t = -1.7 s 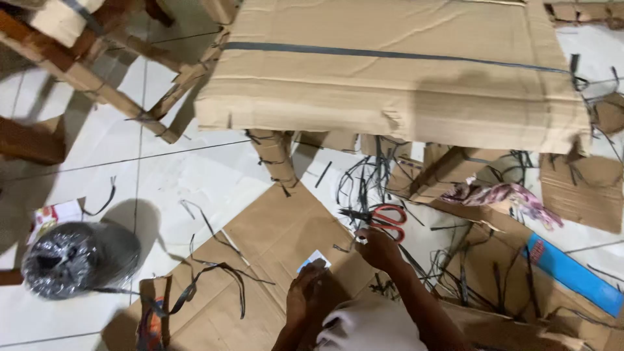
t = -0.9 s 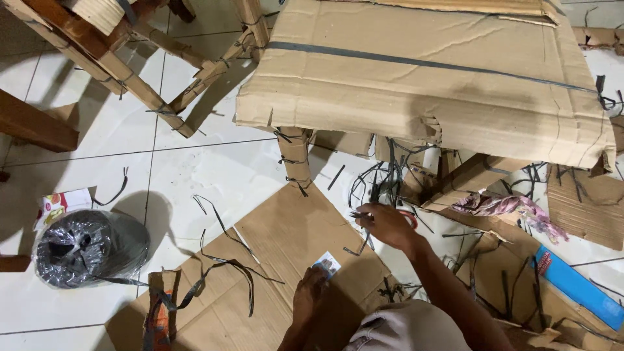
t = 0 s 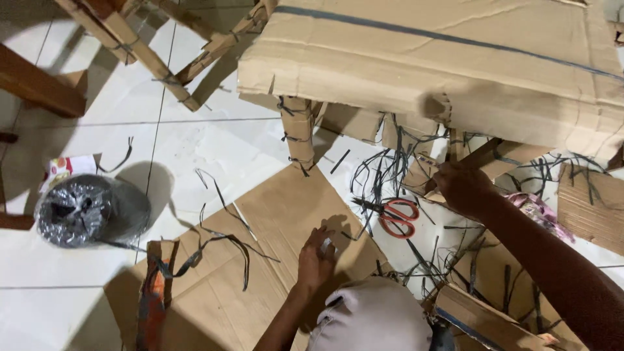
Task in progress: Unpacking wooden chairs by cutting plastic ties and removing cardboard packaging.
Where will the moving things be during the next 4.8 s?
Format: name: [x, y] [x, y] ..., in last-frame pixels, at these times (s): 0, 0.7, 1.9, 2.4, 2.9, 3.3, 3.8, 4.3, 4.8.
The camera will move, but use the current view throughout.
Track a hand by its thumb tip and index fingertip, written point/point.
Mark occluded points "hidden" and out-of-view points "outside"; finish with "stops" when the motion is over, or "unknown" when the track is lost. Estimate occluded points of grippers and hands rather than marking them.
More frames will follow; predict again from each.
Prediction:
cardboard strip with blue edge: [487, 322] [487, 322] [487, 322] [487, 322] [487, 322] [487, 322] [577, 323] [622, 342] outside
left hand: [329, 246]/[334, 231] [332, 250]/[333, 242] [333, 252]/[338, 232] [334, 224]/[332, 209] [358, 231]/[360, 219] [389, 235]/[395, 223] [436, 255]/[447, 251] [443, 283]/[451, 278] [440, 298]/[448, 293]
right hand: [447, 189]/[442, 186] [422, 221]/[421, 211] [426, 214]/[430, 209] [460, 208]/[463, 204] [474, 218]/[477, 211] [504, 258]/[504, 251] [485, 339]/[494, 321] outside/[577, 347] outside

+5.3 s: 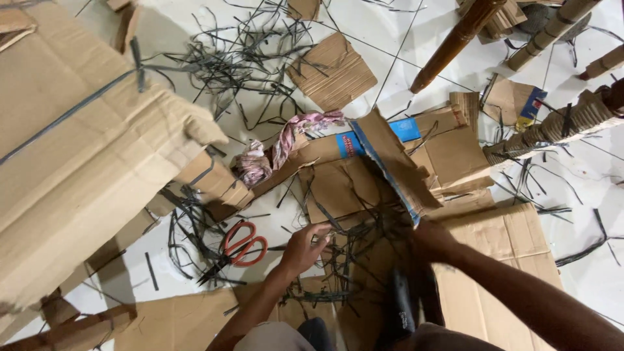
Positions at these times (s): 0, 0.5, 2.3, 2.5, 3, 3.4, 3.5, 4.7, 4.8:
large folded cardboard sheet: [495, 281] [499, 174] hidden hidden hidden hidden hidden hidden hidden
left hand: [327, 238]/[331, 226] [390, 258]/[382, 227] unknown
right hand: [419, 245]/[417, 239] [375, 209]/[364, 190] unknown

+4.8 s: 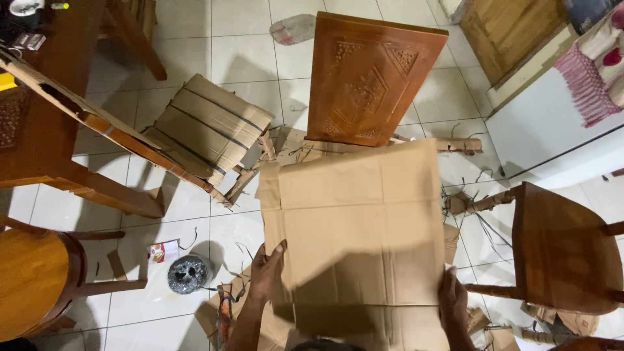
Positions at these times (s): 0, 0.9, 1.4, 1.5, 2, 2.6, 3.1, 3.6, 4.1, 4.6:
large folded cardboard sheet: [356, 244] [353, 246] [361, 223] [361, 209] [378, 142] [366, 100] [360, 72] [380, 65] [386, 52] [375, 58]
left hand: [281, 248]/[279, 238] [263, 223]/[267, 221] [269, 209]/[267, 199] [271, 197]/[272, 189] [291, 134]/[287, 127] [295, 93]/[296, 91] [290, 89]/[290, 94] [320, 109]/[295, 100] [332, 56]/[326, 19] [333, 50]/[328, 14]
right hand: [453, 267]/[443, 288] [420, 275]/[426, 259] [430, 236]/[435, 220] [431, 227]/[436, 217] [437, 160]/[446, 163] [422, 89]/[437, 96] [411, 49]/[438, 38] [352, 40]/[358, 14] [343, 33]/[340, 11] [402, 55]/[418, 31]

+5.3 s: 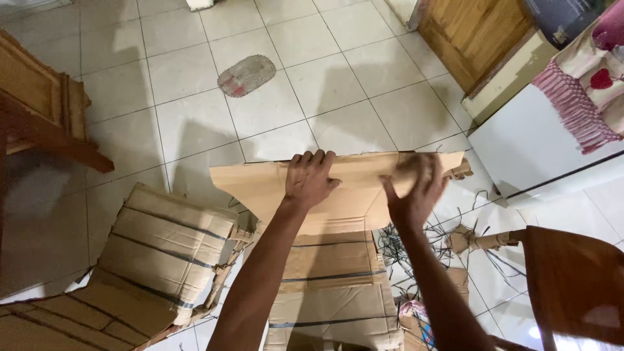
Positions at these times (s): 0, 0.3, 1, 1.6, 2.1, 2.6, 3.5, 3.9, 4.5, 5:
large folded cardboard sheet: [341, 193] [339, 194] [334, 193] [333, 199] [329, 194] stops
left hand: [337, 183]/[330, 162] [336, 181]/[329, 163] [333, 178]/[327, 164] [339, 188]/[342, 161] [302, 190]/[289, 190] [254, 204]/[249, 203] [278, 198]/[230, 185] [316, 184]/[315, 154] [314, 178]/[312, 165] [313, 178]/[310, 168]
right hand: [382, 177]/[421, 154] [415, 169]/[448, 163] [406, 167]/[423, 149] [385, 184]/[422, 151] [367, 200]/[413, 152] [332, 190]/[324, 143] [336, 184]/[328, 153] [332, 183]/[337, 163] [401, 178]/[432, 169] [418, 158]/[399, 164]

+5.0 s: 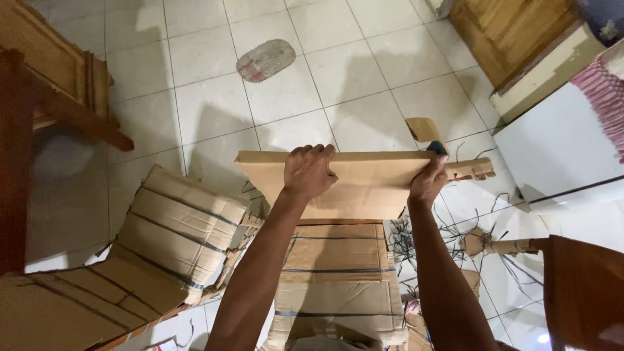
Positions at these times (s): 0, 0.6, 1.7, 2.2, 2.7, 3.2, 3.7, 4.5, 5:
large folded cardboard sheet: [343, 185] [344, 185] [345, 187] [343, 188] [334, 186] [330, 187] [332, 186] [331, 183] [327, 181]
left hand: [329, 173]/[327, 161] [331, 170]/[329, 159] [329, 167]/[329, 160] [330, 169]/[329, 159] [367, 174]/[370, 146] [369, 176]/[374, 154] [373, 173]/[373, 154] [376, 198]/[368, 161] [383, 209]/[378, 177]
right hand: [443, 158]/[421, 163] [447, 158]/[444, 137] [392, 165]/[403, 145] [376, 177]/[403, 159] [376, 177]/[403, 159] [379, 178]/[396, 156] [379, 177]/[396, 156] stops

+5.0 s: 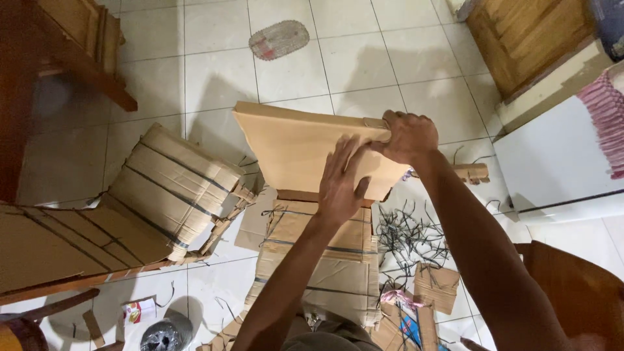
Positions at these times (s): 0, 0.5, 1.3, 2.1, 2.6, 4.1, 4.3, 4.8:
left hand: [368, 179]/[366, 145] [323, 262]/[320, 247] [294, 309]/[293, 299] [291, 341]/[290, 332] outside outside outside/[365, 348] outside/[376, 343]
right hand: [367, 150]/[389, 128] [371, 151]/[391, 118] [394, 143]/[439, 98] [398, 335]/[408, 330] outside outside outside [382, 348]/[387, 335]

